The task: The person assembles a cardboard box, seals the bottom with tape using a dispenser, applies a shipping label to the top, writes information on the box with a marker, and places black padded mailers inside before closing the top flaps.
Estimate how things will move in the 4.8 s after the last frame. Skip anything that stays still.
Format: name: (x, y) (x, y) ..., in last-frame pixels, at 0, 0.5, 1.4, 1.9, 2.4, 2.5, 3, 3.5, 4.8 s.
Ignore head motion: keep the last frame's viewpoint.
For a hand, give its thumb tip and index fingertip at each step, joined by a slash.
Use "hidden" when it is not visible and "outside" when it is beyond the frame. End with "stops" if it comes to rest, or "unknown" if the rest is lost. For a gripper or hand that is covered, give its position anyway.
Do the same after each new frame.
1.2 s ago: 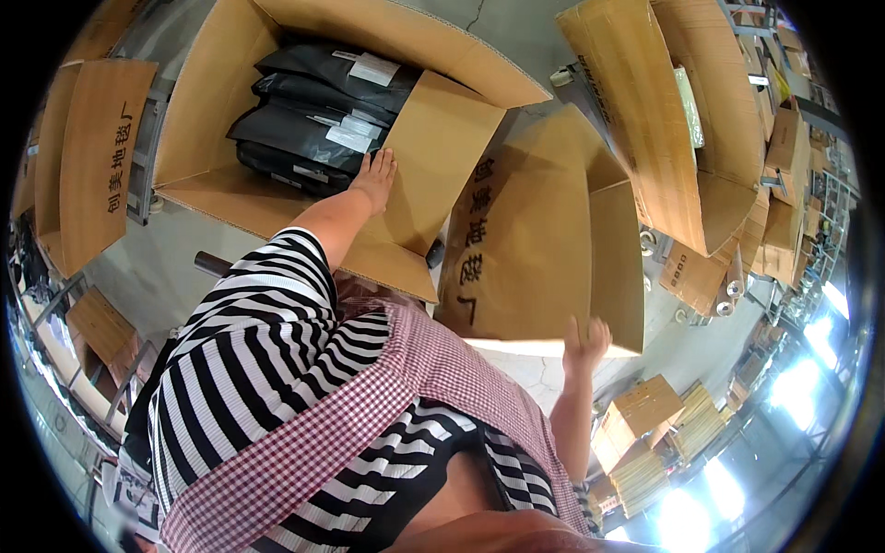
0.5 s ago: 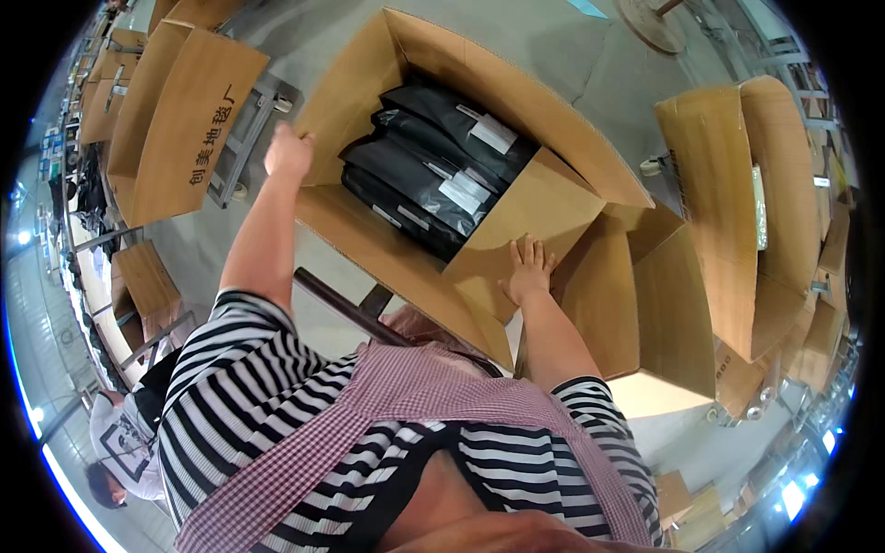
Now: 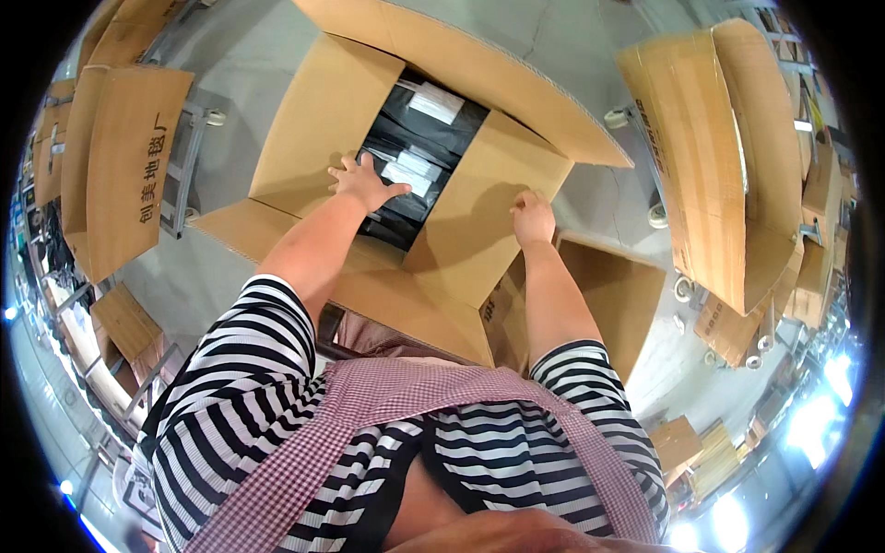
cardboard box containing black mailers: (415, 173) (409, 183) (391, 166) (410, 170) (409, 173) (411, 176) (391, 205) (417, 179) (314, 127)
empty open cardboard box: (588, 304) (588, 304) (588, 304) (588, 304) (588, 304) (588, 304) (588, 304) (588, 304) outside
left hand: (403, 189)/(364, 148) (426, 214)/(389, 154) (433, 214)/(425, 156) (327, 81)/(301, 67) (346, 116)/(344, 105) (328, 103)/(334, 102) (324, 284)/(345, 260) (378, 173)/(387, 133) (304, 191)/(318, 155)
right hand: (516, 210)/(518, 205) (502, 205)/(520, 189) (484, 157)/(495, 123) (522, 160)/(549, 147) (593, 163)/(576, 147) (569, 173)/(563, 156) (499, 201)/(488, 175) (573, 203)/(579, 194) outside

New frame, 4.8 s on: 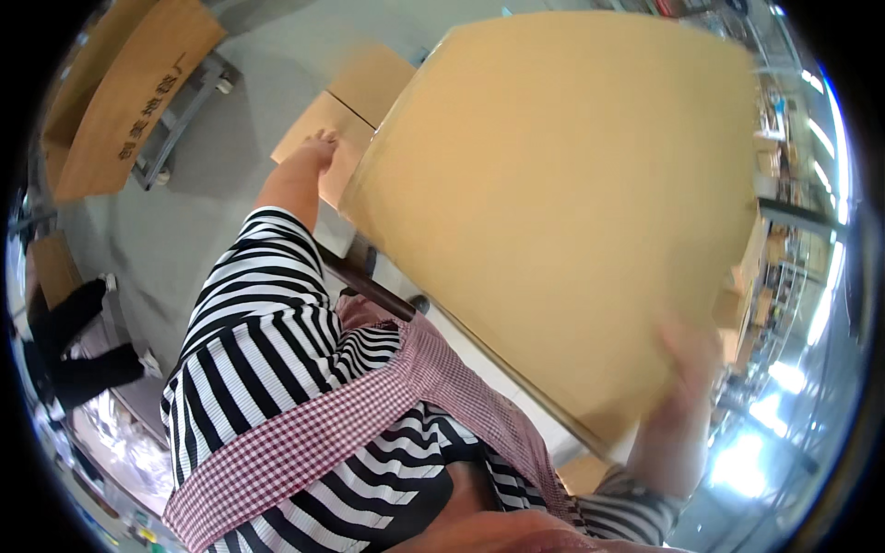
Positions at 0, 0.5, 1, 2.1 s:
cardboard box containing black mailers: (346, 118) (273, 194) (332, 254) hidden
empty open cardboard box: (553, 221) (464, 160) (419, 201) (191, 282)
metal cart with dark handle: (362, 276) (350, 273) (373, 262) hidden
left hand: (317, 168)/(335, 143) (321, 247)/(295, 213) (356, 227)/(324, 200) (249, 470)/(247, 469)
right hand: (637, 346)/(653, 298) (220, 11)/(240, 40) (407, 371)/(390, 288) (207, 378)/(206, 362)

